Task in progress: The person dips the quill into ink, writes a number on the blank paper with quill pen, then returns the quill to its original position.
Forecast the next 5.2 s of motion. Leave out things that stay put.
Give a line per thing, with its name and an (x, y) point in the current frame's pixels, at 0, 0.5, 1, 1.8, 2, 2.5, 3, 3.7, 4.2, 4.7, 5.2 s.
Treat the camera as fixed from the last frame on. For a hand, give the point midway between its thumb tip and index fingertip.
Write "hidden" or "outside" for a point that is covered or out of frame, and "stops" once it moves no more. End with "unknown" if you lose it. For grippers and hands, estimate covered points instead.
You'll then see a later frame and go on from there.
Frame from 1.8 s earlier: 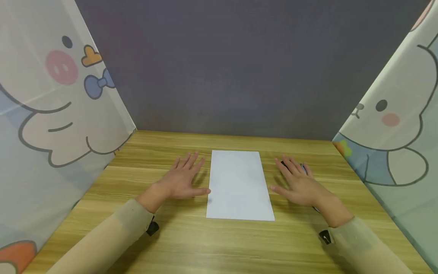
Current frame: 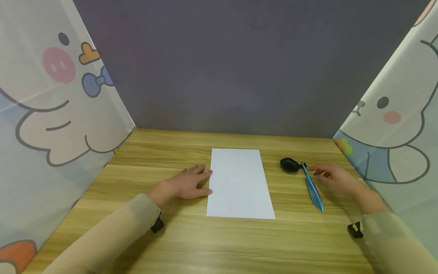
blue feather quill pen: (312, 189) (312, 189) (313, 188) (313, 187) (310, 181) (326, 149) (326, 144) (313, 147) (313, 147) (312, 143) (304, 139)
right hand: (316, 176) (311, 177) (311, 179) (315, 178) (314, 174) (316, 155) (314, 152) (303, 157) (304, 158) (300, 154) (291, 151)

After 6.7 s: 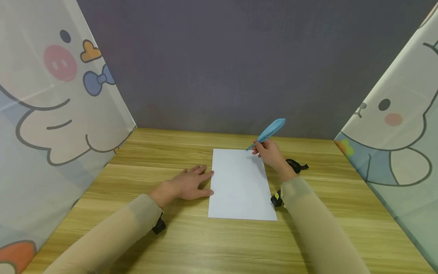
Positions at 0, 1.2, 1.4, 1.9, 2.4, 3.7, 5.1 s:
blue feather quill pen: (267, 133) (259, 135) (259, 135) (260, 135) (260, 135) (255, 137) (249, 138)
right hand: (256, 143) (249, 143) (249, 144) (251, 144) (251, 144) (246, 146) (240, 150)

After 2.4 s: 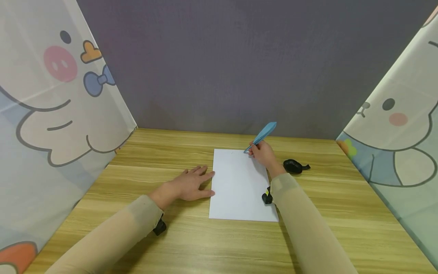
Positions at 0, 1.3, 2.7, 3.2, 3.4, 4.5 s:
blue feather quill pen: (261, 135) (256, 137) (250, 139) (248, 139) (248, 140) (242, 143)
right hand: (252, 145) (247, 146) (241, 150) (239, 151) (239, 152) (233, 157)

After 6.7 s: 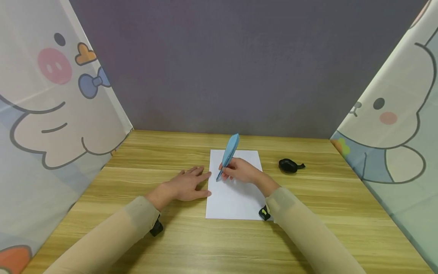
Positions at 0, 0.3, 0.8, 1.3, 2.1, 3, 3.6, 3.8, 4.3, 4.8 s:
blue feather quill pen: (229, 155) (228, 157) (227, 161) (229, 165) (235, 172) (243, 176) (248, 177) (250, 177) (256, 177) (261, 175)
right hand: (220, 172) (220, 175) (220, 180) (221, 185) (228, 193) (237, 197) (244, 198) (246, 198) (253, 197) (259, 194)

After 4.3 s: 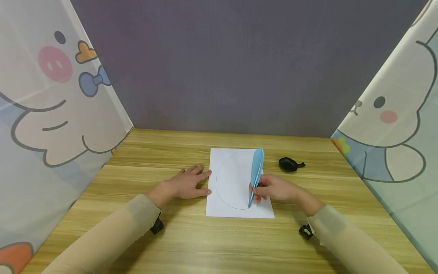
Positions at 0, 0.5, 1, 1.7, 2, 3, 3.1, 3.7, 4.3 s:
blue feather quill pen: (256, 176) (261, 173) (263, 169) (266, 159) (267, 154) (267, 148) (267, 148) (262, 147) (255, 146)
right hand: (253, 196) (259, 193) (262, 188) (264, 177) (263, 172) (259, 164) (259, 163) (253, 161) (246, 161)

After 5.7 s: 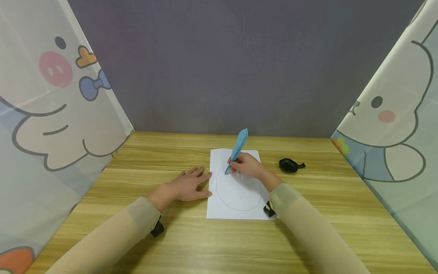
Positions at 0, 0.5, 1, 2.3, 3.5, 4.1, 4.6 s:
blue feather quill pen: (237, 149) (232, 151) (230, 151) (241, 147) (286, 158) (296, 158) (309, 154)
right hand: (229, 165) (224, 167) (222, 168) (231, 163) (277, 174) (286, 172) (297, 164)

